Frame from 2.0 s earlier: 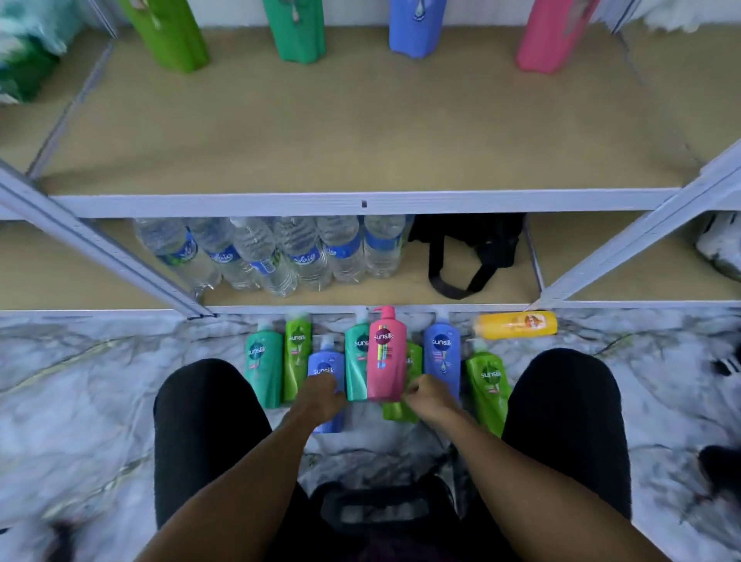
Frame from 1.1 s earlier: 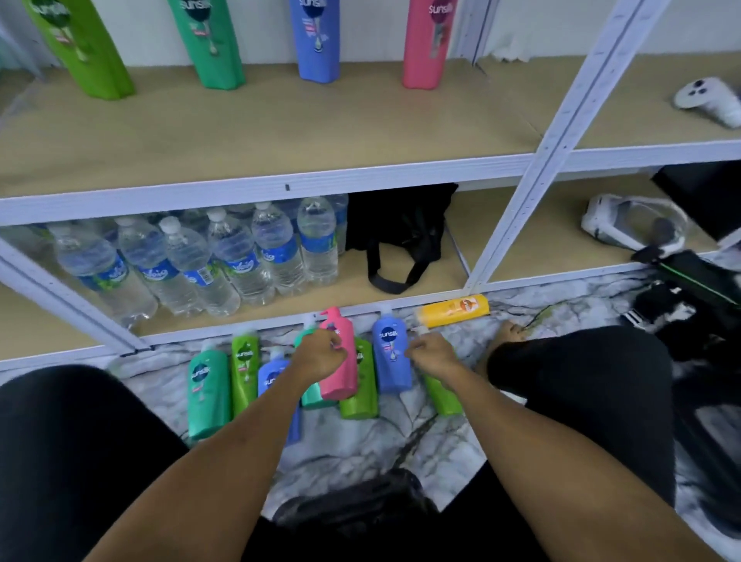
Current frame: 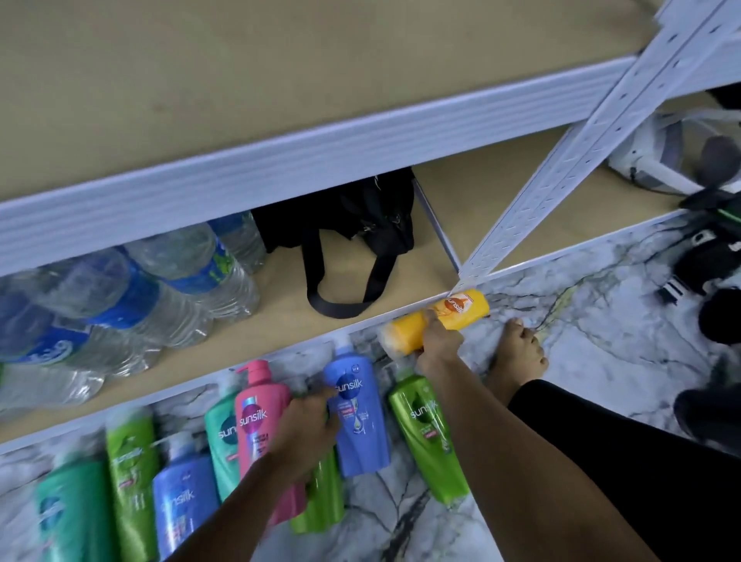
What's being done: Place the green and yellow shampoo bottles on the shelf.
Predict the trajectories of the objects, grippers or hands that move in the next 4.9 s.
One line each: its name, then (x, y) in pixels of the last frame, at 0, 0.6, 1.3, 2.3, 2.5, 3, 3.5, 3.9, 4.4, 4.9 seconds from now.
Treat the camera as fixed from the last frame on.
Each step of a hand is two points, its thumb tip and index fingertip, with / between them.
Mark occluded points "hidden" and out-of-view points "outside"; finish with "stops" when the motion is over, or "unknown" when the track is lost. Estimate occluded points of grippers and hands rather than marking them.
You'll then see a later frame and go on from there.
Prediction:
slim yellow shampoo bottle: (435, 321) (281, 437) (206, 475) outside outside outside (324, 543) (328, 535) hidden hidden
slim green shampoo bottle: (134, 484) (134, 484) (131, 465) outside outside outside outside outside hidden hidden
left hand: (335, 410)/(340, 391) (134, 531)/(155, 530) (114, 488)/(111, 476) outside outside outside outside/(222, 532) outside/(142, 497) unknown
right hand: (509, 312)/(518, 314) (254, 439)/(277, 424) (183, 487)/(204, 467) outside/(269, 542) outside/(300, 543) outside outside/(348, 491) outside/(353, 429) unknown

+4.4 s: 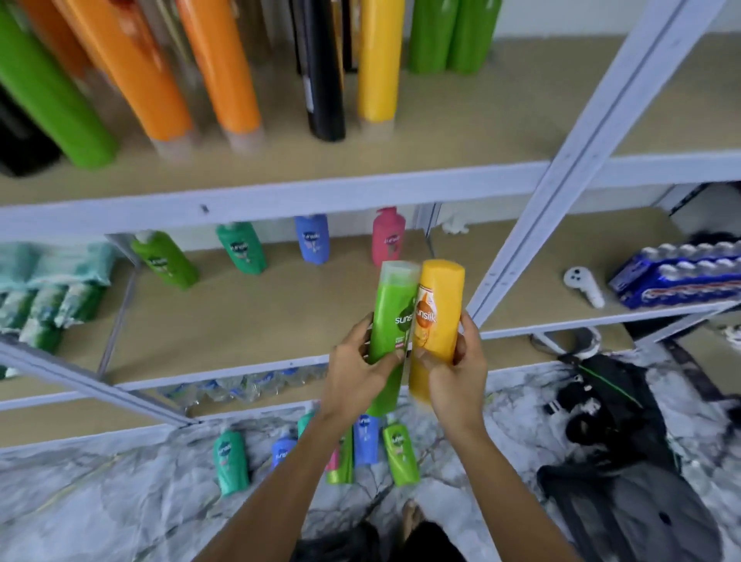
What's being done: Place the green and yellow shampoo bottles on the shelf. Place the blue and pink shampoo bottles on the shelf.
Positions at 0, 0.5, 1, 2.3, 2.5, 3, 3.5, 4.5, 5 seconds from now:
slim yellow shampoo bottle: (435, 330) (580, 61) (548, 5) (528, 33) (528, 33) (528, 33) hidden hidden hidden
slim green shampoo bottle: (391, 336) (507, 52) (467, 18) (480, 32) (480, 32) (480, 32) hidden hidden hidden
left hand: (400, 357)/(392, 317) (539, 92)/(517, 11) (503, 68)/(458, 16) (440, 156)/(435, 140) (392, 234)/(412, 183) (278, 375)/(284, 367) (289, 448)/(286, 458) (303, 481)/(302, 475) (286, 483)/(284, 482)
right hand: (419, 351)/(439, 307) (550, 104)/outside (524, 49)/outside (500, 177)/(497, 145) (459, 229)/(483, 174) (343, 379)/(336, 383) (334, 458)/(338, 457) (346, 491)/(348, 481) (337, 470)/(340, 456)

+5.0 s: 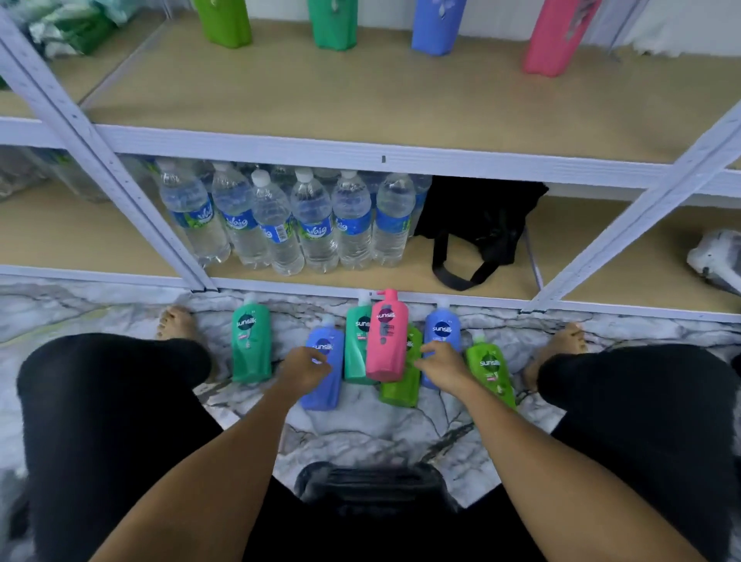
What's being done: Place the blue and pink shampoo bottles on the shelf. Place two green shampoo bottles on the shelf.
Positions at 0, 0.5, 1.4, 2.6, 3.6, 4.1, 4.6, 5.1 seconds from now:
blue pump shampoo bottle: (324, 366) (325, 366) (329, 346) (164, 32) (140, 15) (136, 21) stops
pink pump shampoo bottle: (387, 337) (387, 338) (377, 336) (271, 35) (200, 12) (198, 21) stops
left hand: (330, 373)/(327, 370) (329, 371)/(310, 348) (347, 354)/(325, 342) (197, 62)/(155, 35) (176, 91)/(141, 86) (208, 211)/(181, 185) (245, 341)/(235, 335) (271, 343)/(241, 338)
right hand: (417, 366)/(419, 352) (379, 339)/(398, 335) (368, 348)/(386, 329) (240, 68)/(291, 2) (189, 95)/(240, 50) (276, 213)/(276, 169) (369, 346)/(368, 342) (373, 347)/(415, 349)

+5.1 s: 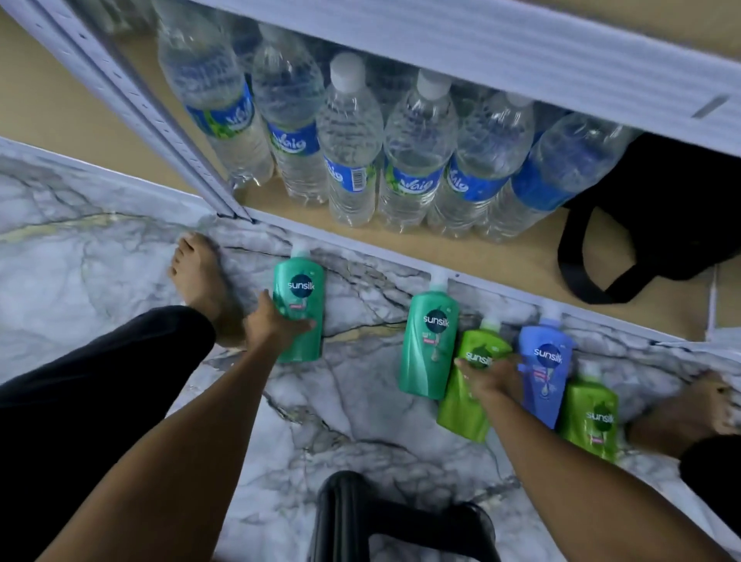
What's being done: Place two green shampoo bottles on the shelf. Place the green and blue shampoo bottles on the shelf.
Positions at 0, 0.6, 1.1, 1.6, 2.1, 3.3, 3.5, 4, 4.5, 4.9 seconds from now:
teal-green pump shampoo bottle: (299, 306) (337, 350) (388, 323) hidden outside outside stops
lime-green pump shampoo bottle: (474, 382) (465, 393) (497, 354) hidden outside outside stops
teal-green pump shampoo bottle: (428, 342) (428, 342) (428, 342) (428, 342) (428, 342) (428, 342) (428, 342) (428, 342) (433, 341) (450, 344)
blue pump shampoo bottle: (543, 371) (543, 371) (543, 371) (543, 371) (543, 371) (543, 371) (543, 371) (543, 371) (551, 379) (512, 366)
left hand: (315, 324)/(276, 304) (355, 374)/(336, 356) (410, 369)/(383, 323) unknown
right hand: (448, 357)/(501, 367) (441, 391)/(475, 379) (468, 379)/(532, 330) unknown

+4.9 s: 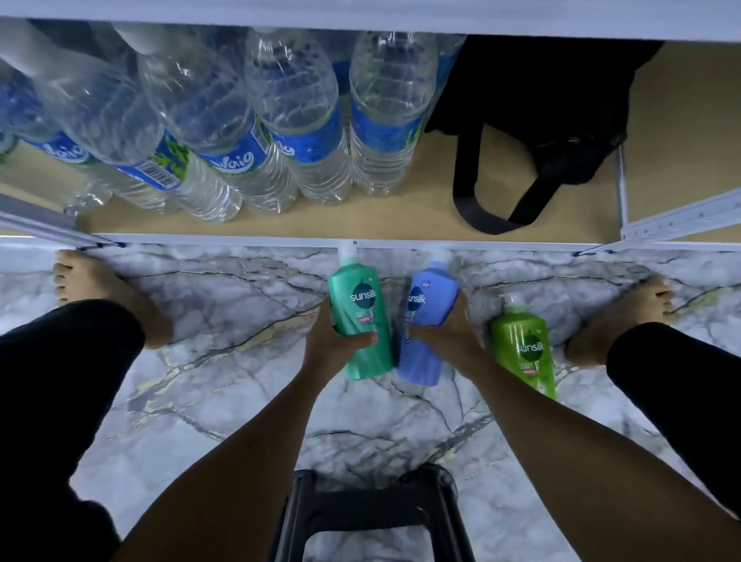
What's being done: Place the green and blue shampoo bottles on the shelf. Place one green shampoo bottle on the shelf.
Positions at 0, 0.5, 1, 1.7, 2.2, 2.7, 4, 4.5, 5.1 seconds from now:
teal-green pump shampoo bottle: (360, 317) (350, 369) (342, 454) hidden hidden hidden hidden hidden hidden
blue pump shampoo bottle: (426, 323) (410, 380) (431, 446) hidden hidden hidden hidden hidden hidden
lime-green pump shampoo bottle: (522, 352) (522, 352) (522, 352) (522, 352) (522, 352) (522, 352) (522, 352) (507, 368) (499, 362)
left hand: (379, 340)/(351, 307) (377, 384)/(351, 354) (375, 430)/(348, 381) unknown
right hand: (406, 334)/(440, 291) (392, 381)/(423, 325) (401, 413)/(444, 343) unknown

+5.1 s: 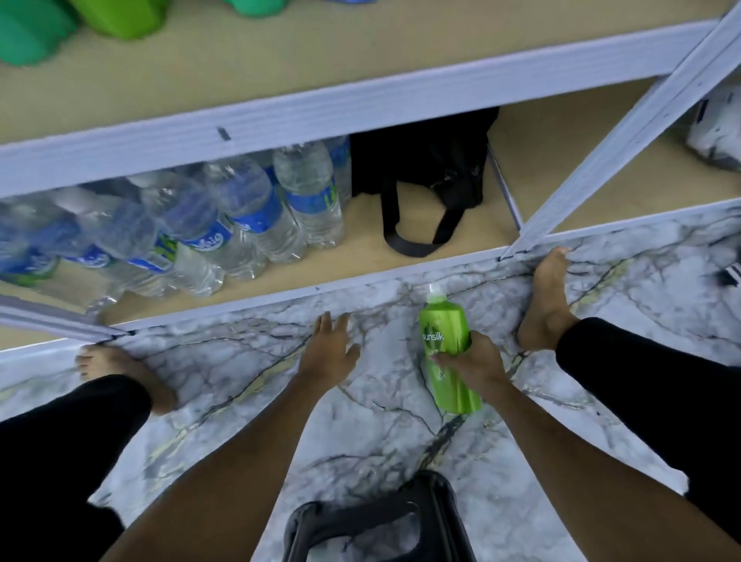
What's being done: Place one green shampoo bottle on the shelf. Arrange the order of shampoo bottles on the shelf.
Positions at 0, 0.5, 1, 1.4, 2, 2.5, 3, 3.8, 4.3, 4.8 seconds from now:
lime-green pump shampoo bottle: (448, 353) (486, 244) outside outside outside stops
left hand: (356, 343)/(344, 311) (302, 171)/(298, 155) (296, 39)/(228, 22) outside outside (259, 57)/(228, 62) (291, 315)/(268, 306) outside unknown
right hand: (430, 356)/(449, 349) (450, 259)/(483, 228) outside outside outside (511, 33)/(517, 46) (449, 306)/(465, 300) outside unknown

